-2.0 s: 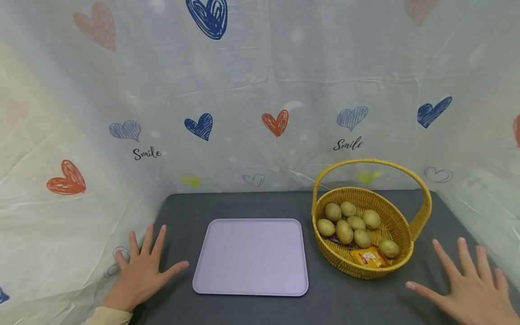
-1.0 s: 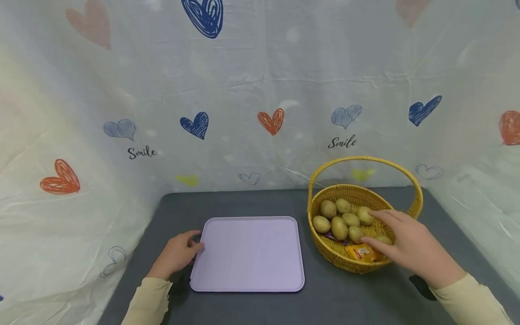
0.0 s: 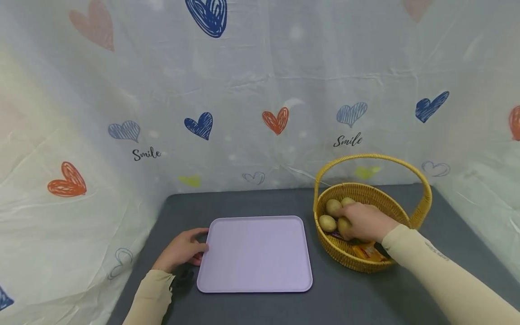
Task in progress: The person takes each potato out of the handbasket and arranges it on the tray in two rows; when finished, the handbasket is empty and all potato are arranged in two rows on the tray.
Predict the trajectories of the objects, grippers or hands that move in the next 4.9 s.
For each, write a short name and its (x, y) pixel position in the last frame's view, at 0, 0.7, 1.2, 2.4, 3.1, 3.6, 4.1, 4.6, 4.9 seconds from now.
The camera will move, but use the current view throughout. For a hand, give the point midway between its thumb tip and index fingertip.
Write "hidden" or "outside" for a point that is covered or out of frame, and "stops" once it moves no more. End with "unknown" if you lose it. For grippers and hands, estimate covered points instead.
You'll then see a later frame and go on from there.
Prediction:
yellow-brown potato: (345, 227) (345, 225) (326, 214) (225, 233) stops
right hand: (341, 229) (339, 224) (320, 214) (219, 234) (215, 234) (218, 232) (249, 232) (330, 237) (369, 233)

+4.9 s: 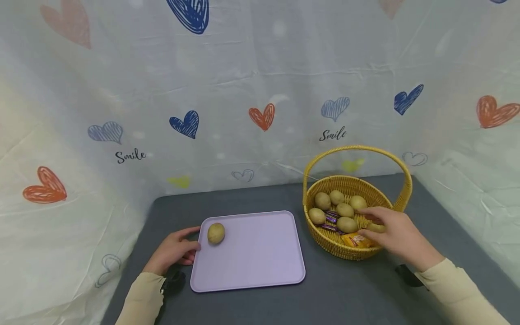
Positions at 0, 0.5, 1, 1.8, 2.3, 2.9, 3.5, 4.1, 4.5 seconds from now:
yellow-brown potato: (375, 228) (375, 228) (374, 228) (372, 226) (354, 213) (283, 215) (246, 227) (238, 236) (237, 232)
right hand: (356, 223) (365, 222) (367, 226) (369, 229) (347, 213) (277, 215) (240, 228) (232, 235) (231, 231)

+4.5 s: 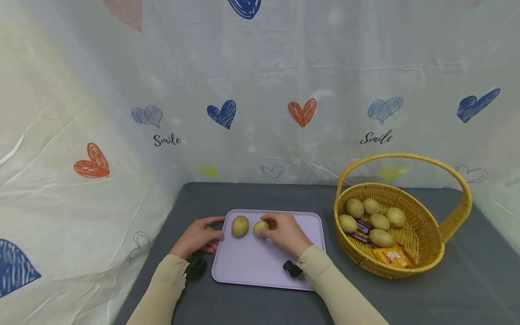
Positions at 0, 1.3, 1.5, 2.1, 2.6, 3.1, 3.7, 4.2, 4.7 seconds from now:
right hand: (257, 226) (260, 223) (259, 223) (261, 226) (277, 224) (354, 209) (355, 206) stops

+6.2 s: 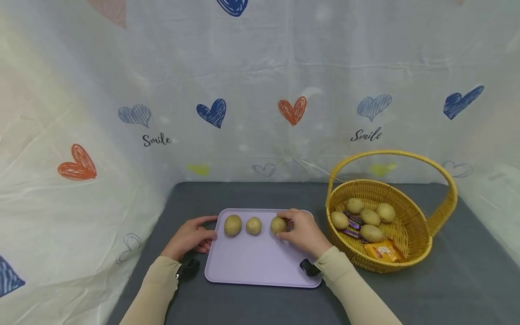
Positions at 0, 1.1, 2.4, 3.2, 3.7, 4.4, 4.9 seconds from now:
right hand: (275, 226) (271, 226) (271, 224) (342, 212) (340, 215) (338, 217) (337, 219)

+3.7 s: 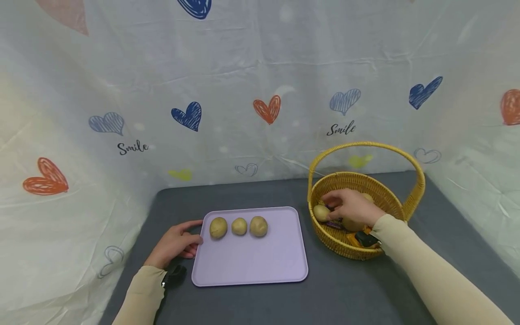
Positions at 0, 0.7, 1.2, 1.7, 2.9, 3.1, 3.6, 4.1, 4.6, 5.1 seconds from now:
yellow-brown potato: (322, 213) (322, 213) (321, 214) (323, 207) (281, 217) (280, 219) (280, 222) stops
right hand: (321, 208) (320, 211) (319, 213) (322, 206) (279, 219) (277, 221) stops

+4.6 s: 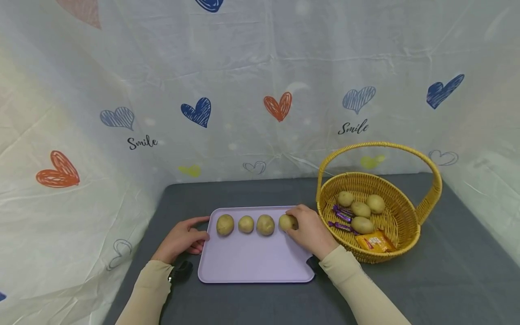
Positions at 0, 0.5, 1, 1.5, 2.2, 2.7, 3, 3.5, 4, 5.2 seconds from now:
yellow-brown potato: (375, 203) (375, 203) (375, 203) (375, 203) (375, 203) (375, 203) (373, 197) (330, 207) (250, 237) (219, 256)
right hand: (285, 222) (284, 221) (283, 219) (343, 201) (373, 199) (372, 201) (368, 196) (325, 207) (245, 238) (213, 257)

